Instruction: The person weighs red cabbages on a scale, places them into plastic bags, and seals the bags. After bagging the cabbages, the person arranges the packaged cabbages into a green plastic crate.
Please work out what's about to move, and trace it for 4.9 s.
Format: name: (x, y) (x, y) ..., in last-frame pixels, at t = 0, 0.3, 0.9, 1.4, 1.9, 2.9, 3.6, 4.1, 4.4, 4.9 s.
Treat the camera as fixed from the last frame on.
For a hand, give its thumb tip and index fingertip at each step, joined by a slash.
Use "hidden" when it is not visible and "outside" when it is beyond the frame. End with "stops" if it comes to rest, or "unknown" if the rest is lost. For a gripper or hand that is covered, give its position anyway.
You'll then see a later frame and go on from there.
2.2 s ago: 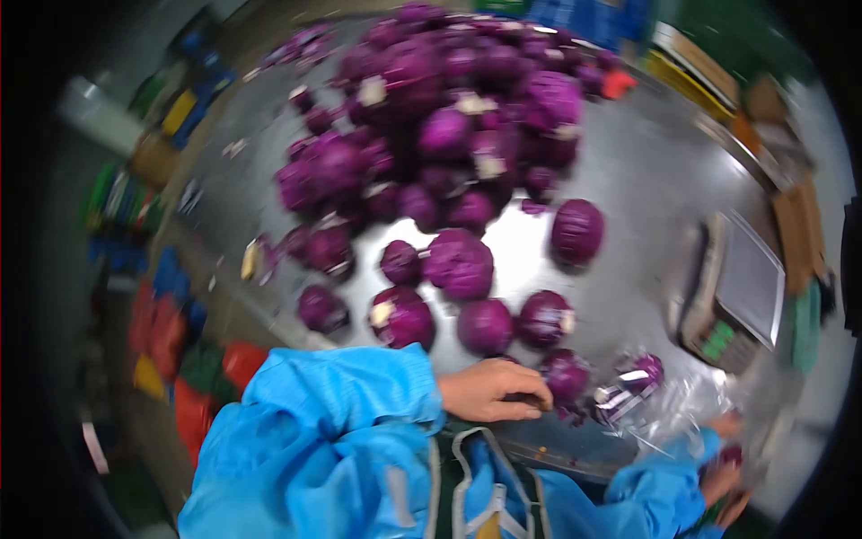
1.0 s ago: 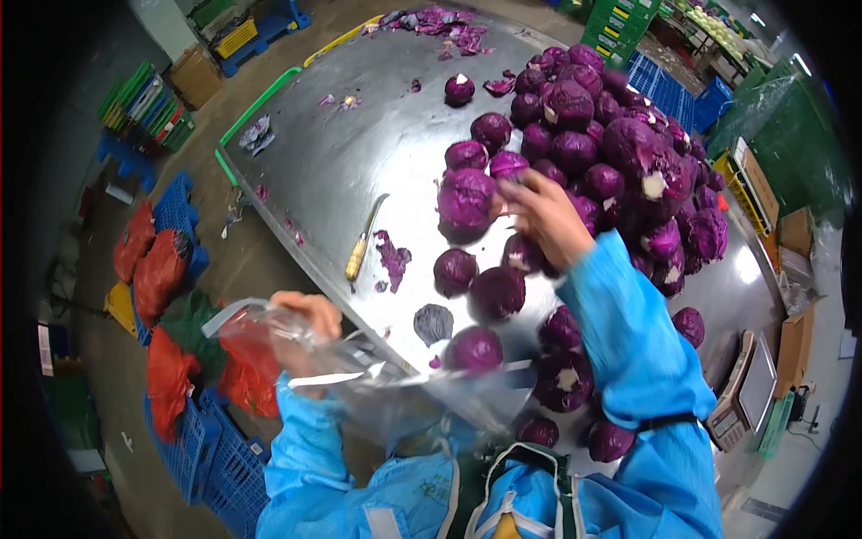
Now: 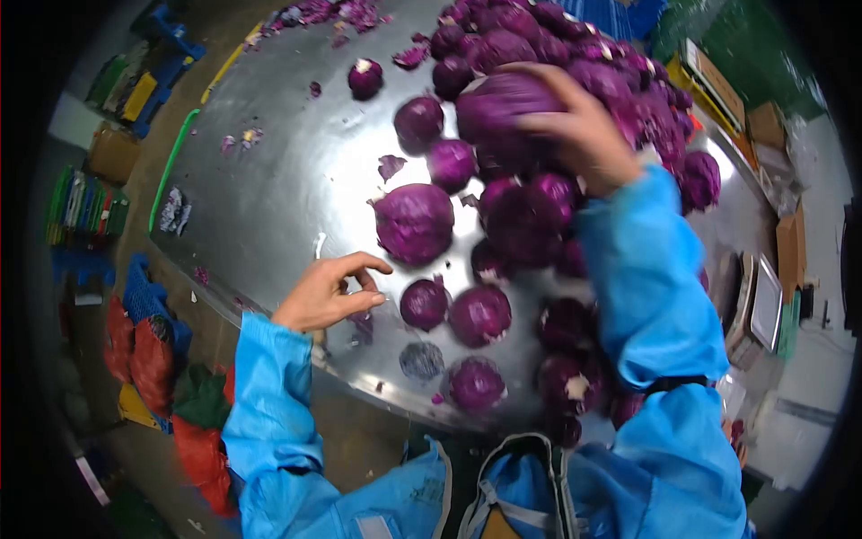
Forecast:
small red cabbage: (509, 113) (669, 353) (723, 347) (781, 328) (781, 332) (781, 332) (766, 311) (755, 298) (760, 297) (776, 310)
small dark red cabbage: (424, 305) (424, 305) (634, 301) (766, 315) (755, 311) (755, 311) (755, 311) (751, 304) (756, 290) (781, 313)
clear plastic bag: (370, 364) (370, 364) (615, 410) (760, 340) (765, 340) (737, 395) (766, 313) (763, 311) (757, 312) (761, 339)
left hand: (380, 298)/(384, 276) (428, 347)/(419, 282) (649, 366)/(674, 280) (768, 336)/(781, 313) (772, 333)/(775, 315) (779, 327)/(777, 322) (770, 299)/(766, 293) (770, 296)/(767, 292) (773, 288)/(772, 285) (810, 294)/(808, 284)
right hand: (521, 120)/(508, 75) (688, 371)/(681, 321) (734, 352)/(733, 332) (778, 328)/(787, 326) (786, 354)/(793, 345) (769, 362)/(766, 345) (776, 311)/(775, 311) (773, 318)/(771, 318) (775, 324)/(772, 321) (796, 356)/(796, 347)

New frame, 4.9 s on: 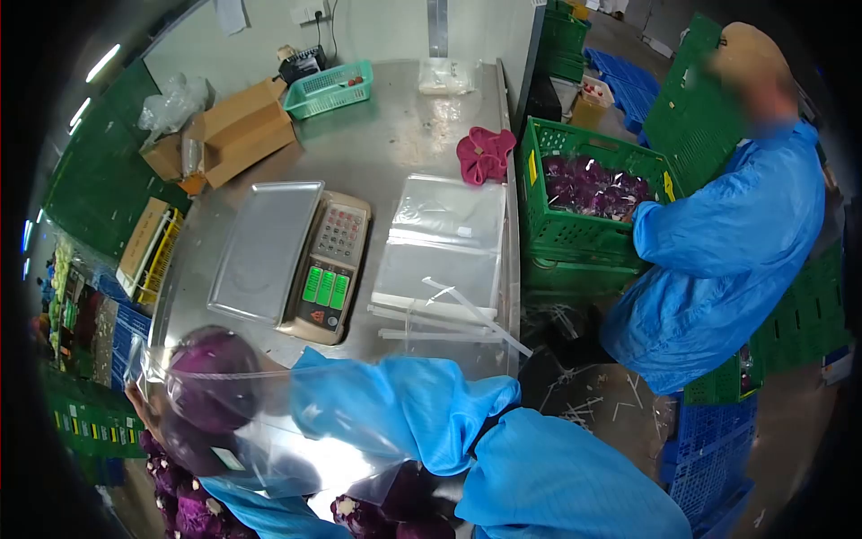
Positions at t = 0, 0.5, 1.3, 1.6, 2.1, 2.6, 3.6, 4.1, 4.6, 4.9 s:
small red cabbage: (213, 377) outside (325, 399) (373, 400) (336, 371) (336, 371) (336, 371) (336, 371) (336, 371) hidden
small dark red cabbage: (202, 438) outside (287, 421) (336, 400) (324, 407) (324, 407) (324, 407) (324, 407) (324, 407) hidden
clear plastic bag: (256, 411) outside (289, 396) (354, 410) (329, 406) (329, 406) (329, 406) (329, 406) (329, 406) hidden

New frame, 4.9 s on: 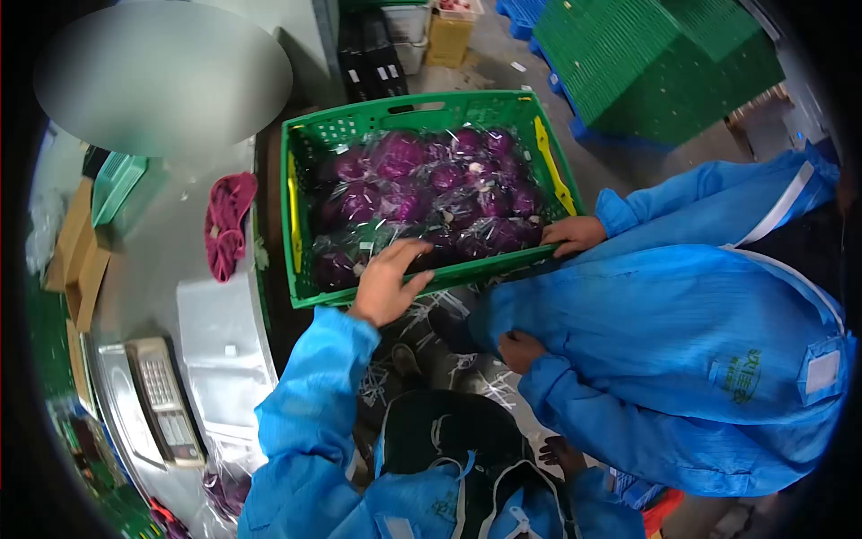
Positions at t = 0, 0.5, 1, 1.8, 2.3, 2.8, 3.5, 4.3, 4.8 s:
left hand: (429, 276)/(428, 249) (466, 248)/(479, 211) (493, 242)/(501, 216) (493, 241)/(501, 214) (444, 228)/(447, 190) (358, 273)/(351, 228) (360, 244)/(360, 210) (399, 191)/(402, 156) (403, 268)/(419, 242)

